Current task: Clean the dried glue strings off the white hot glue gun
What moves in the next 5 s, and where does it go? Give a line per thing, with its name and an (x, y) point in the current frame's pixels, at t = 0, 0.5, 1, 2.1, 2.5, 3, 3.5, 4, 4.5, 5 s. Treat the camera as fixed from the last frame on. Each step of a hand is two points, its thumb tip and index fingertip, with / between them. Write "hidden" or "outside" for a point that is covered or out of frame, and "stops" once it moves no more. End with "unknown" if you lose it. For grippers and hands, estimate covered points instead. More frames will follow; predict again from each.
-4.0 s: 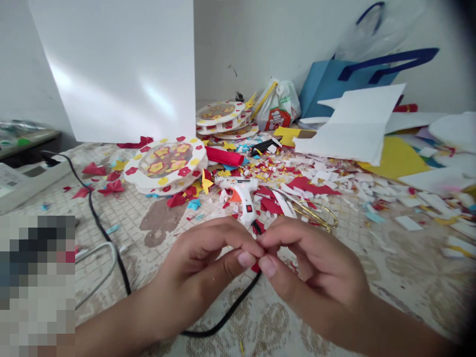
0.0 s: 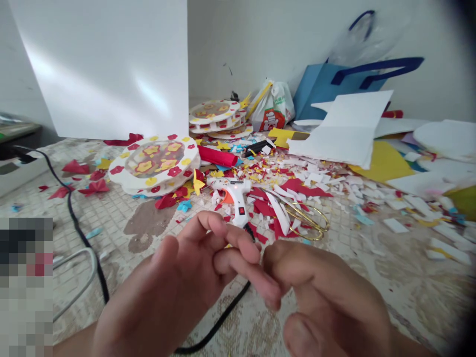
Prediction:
left hand: (176, 225)/(228, 242) (169, 260)/(231, 251) unknown
right hand: (287, 324)/(276, 337) (277, 284)/(287, 316) (273, 295)/(269, 303) (274, 287)/(273, 297) (281, 292)/(276, 297) (281, 294)/(274, 299) (271, 279)/(276, 266) (261, 278)/(253, 270) (264, 284)/(252, 288) (258, 288)/(246, 298)

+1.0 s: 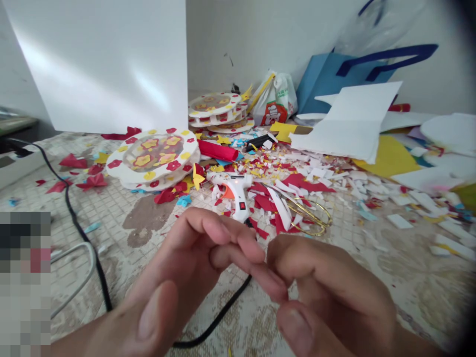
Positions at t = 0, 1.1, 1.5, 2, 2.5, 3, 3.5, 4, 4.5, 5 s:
right hand: (276, 291)/(272, 299) (276, 283)/(275, 293) (283, 288)/(278, 293) (283, 289)/(276, 295) (272, 275)/(278, 261) (263, 273)/(255, 266) (266, 280)/(254, 284) (259, 284)/(247, 294) (250, 285)/(246, 251) (251, 285)/(244, 252)

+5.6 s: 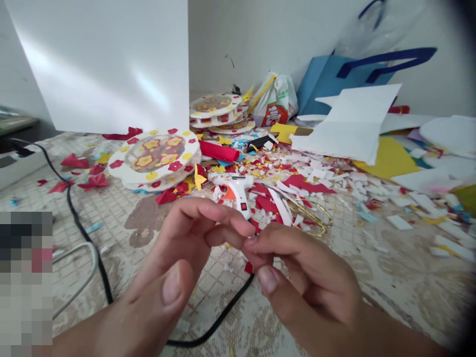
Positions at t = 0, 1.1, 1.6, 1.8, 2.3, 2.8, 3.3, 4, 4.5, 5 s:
right hand: (263, 273)/(249, 254) (266, 266)/(257, 249) (266, 254)/(266, 266) (265, 253)/(268, 268) (263, 248)/(266, 252) (228, 313)/(238, 224) (256, 272)/(256, 244) (251, 275)/(252, 258) (238, 289)/(242, 289) (240, 288)/(241, 289)

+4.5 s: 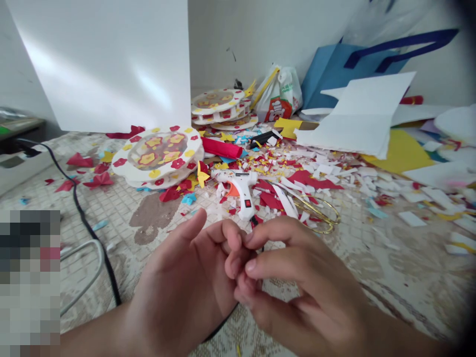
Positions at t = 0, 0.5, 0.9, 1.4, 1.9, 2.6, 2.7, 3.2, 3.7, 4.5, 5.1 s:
left hand: (212, 209)/(238, 246) (215, 217)/(238, 244) (236, 244)/(235, 228) (248, 246)/(242, 230) (259, 261)/(248, 241) (257, 258)/(244, 241) (257, 260)/(244, 242) (263, 261)/(247, 243) (254, 251)/(239, 234) (257, 253)/(242, 232) (223, 214)/(224, 204)
right hand: (245, 287)/(249, 287) (246, 286)/(248, 288) (262, 272)/(256, 259) (263, 264)/(258, 269) (274, 275)/(279, 292) (270, 265)/(273, 285) (273, 267)/(275, 284) (269, 266)/(277, 283) (275, 258)/(264, 258) (274, 259)/(273, 274) (266, 233)/(292, 260)

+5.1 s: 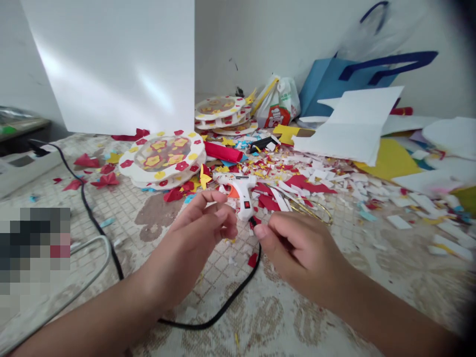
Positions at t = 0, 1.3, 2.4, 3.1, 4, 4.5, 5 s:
clump of glue strings with red and white paper scraps: hidden hidden hidden hidden (214, 207) (161, 120) outside
left hand: (225, 212)/(226, 204) (209, 211)/(211, 211) (189, 189)/(188, 192) (215, 201)/(214, 204) (212, 213)/(214, 219) unknown
right hand: (263, 231)/(286, 254) (235, 306)/(235, 305) (237, 266)/(233, 247) (237, 266)/(232, 247) (238, 268)/(233, 247) (241, 273)/(231, 266) (242, 272)/(232, 265)

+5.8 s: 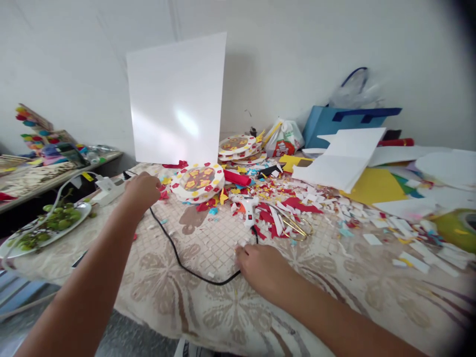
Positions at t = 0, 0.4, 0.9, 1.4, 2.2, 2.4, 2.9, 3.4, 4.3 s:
left hand: (157, 192)/(162, 191) (225, 219)/(229, 217) (212, 205)/(212, 209) (213, 210)/(216, 206) (242, 220)/(243, 219) (219, 205)/(221, 205) (191, 196)/(192, 197) (188, 194)/(193, 194) (230, 214)/(254, 220)
right hand: (240, 258)/(237, 251) (239, 260)/(237, 252) (239, 260)/(237, 252) (240, 261)/(237, 255) (239, 261)/(239, 258) (240, 261)/(238, 259) (243, 246)/(244, 253) (240, 250)/(242, 257) (246, 242)/(243, 221)

